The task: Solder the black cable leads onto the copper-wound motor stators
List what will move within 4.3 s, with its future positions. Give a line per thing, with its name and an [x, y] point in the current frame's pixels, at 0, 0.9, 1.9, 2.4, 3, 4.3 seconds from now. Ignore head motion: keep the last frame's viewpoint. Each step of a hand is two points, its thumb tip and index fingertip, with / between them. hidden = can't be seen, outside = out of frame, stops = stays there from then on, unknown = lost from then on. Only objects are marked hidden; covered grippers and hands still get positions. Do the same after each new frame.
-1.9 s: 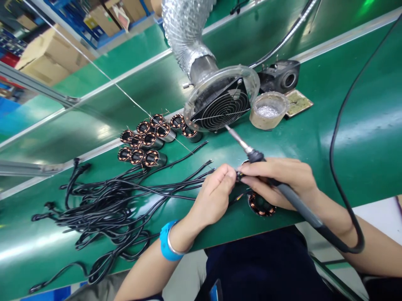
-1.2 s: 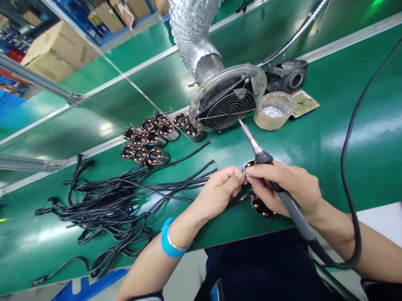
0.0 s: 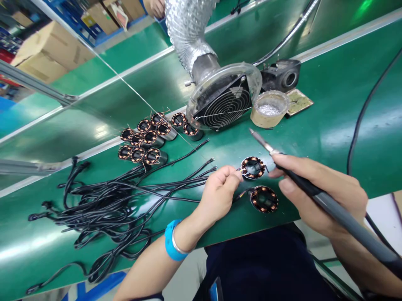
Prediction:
soldering iron: [320, 198] [341, 213] [343, 222] [349, 220] [313, 140] [278, 177]
left hand: [242, 171]/[240, 184] [244, 173]/[240, 186] [245, 174]/[240, 188] [245, 174]/[241, 187] [243, 171]/[242, 185] [237, 169]/[232, 178]
right hand: [280, 180]/[277, 156] [300, 198]/[291, 192] [311, 209]/[301, 201] [307, 206]/[297, 196] [289, 127]/[284, 114] [251, 175]/[247, 171]

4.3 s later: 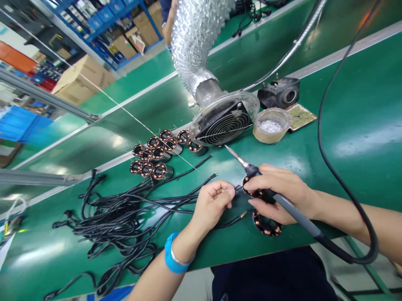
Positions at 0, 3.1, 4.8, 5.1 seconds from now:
soldering iron: [280, 199] [171, 160] hidden [256, 207]
copper-wound stator: [252, 185] [162, 158] [160, 102] [160, 102]
copper-wound stator: [267, 222] [171, 177] [155, 110] [155, 110]
copper-wound stator: [147, 170] [147, 170] [147, 170] [156, 161]
pair of black power cables: [173, 210] [29, 175] [87, 147] [87, 147]
thin solder wire: [157, 137] hidden hidden [173, 163]
left hand: [238, 187]/[235, 195] outside [148, 172]/[148, 174] [162, 170]/[150, 170]
right hand: [252, 194]/[247, 191] [144, 162]/[131, 148] unknown

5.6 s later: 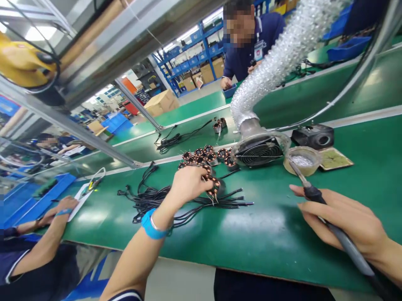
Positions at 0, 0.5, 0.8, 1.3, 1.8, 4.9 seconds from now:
soldering iron: [333, 226] [322, 218] [319, 202] [308, 206] [302, 224] hidden
copper-wound stator: [213, 187] [272, 211] [273, 212] [278, 225] [277, 222] hidden
copper-wound stator: [205, 172] [268, 187] stops
thin solder wire: [221, 165] [221, 165] [221, 165] [221, 165] [221, 165] [204, 165]
left hand: [211, 182]/[205, 184] [260, 197]/[256, 191] [266, 209]/[259, 208] [269, 212]/[266, 211] [262, 211]/[261, 216] [190, 216]/[189, 221]
right hand: [306, 205]/[299, 210] [299, 205]/[297, 201] [297, 198]/[296, 188] [284, 203]/[283, 199] [278, 232]/[280, 214] unknown

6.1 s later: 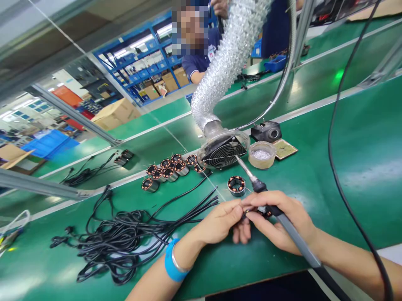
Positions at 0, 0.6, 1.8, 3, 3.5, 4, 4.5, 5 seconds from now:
soldering iron: [280, 216] [271, 211] [265, 217] hidden [302, 212] [300, 221] [306, 234] [307, 231]
copper-wound stator: [262, 212] [259, 209] [253, 208] [258, 204] stops
black power cable: [173, 240] [181, 221] [164, 248] [165, 243] stops
thin solder wire: [192, 159] [189, 160] [190, 158] [184, 162] stops
left hand: [244, 206]/[247, 219] [236, 201]/[236, 211] [243, 213]/[244, 220] [240, 203]/[240, 213] stops
right hand: [253, 210]/[251, 204] [248, 207]/[248, 195] [248, 207]/[236, 203] unknown

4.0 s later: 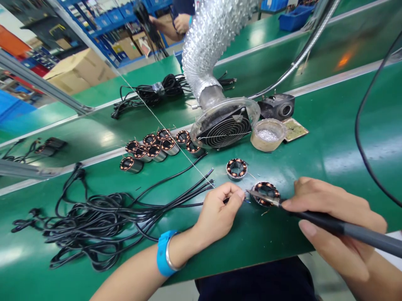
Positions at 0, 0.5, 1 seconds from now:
soldering iron: [333, 225] [338, 241] [341, 239]
right hand: [304, 221]/[288, 211] [306, 225]/[290, 220] [309, 225]/[295, 219]

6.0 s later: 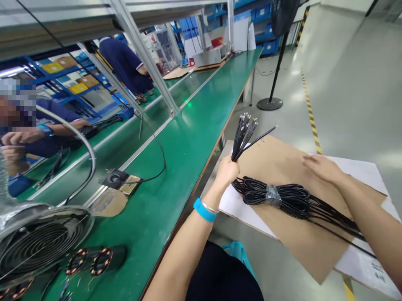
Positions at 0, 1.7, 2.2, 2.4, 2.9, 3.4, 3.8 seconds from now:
soldering iron: [128, 181] [128, 181] [133, 174] [137, 173] [83, 262] [86, 282] [91, 277]
copper-wound stator: [106, 261] [106, 261] [106, 261] [106, 261] [106, 267] [113, 265] [115, 265]
left hand: [237, 170]/[237, 165] outside/[224, 281] outside outside [76, 293]/outside [80, 297]/outside [72, 297]/outside
right hand: [299, 153]/[301, 153] [181, 206]/[178, 200] [121, 182]/[125, 174] [124, 181]/[128, 174] [72, 266]/[43, 279] [72, 290]/outside [83, 285]/outside

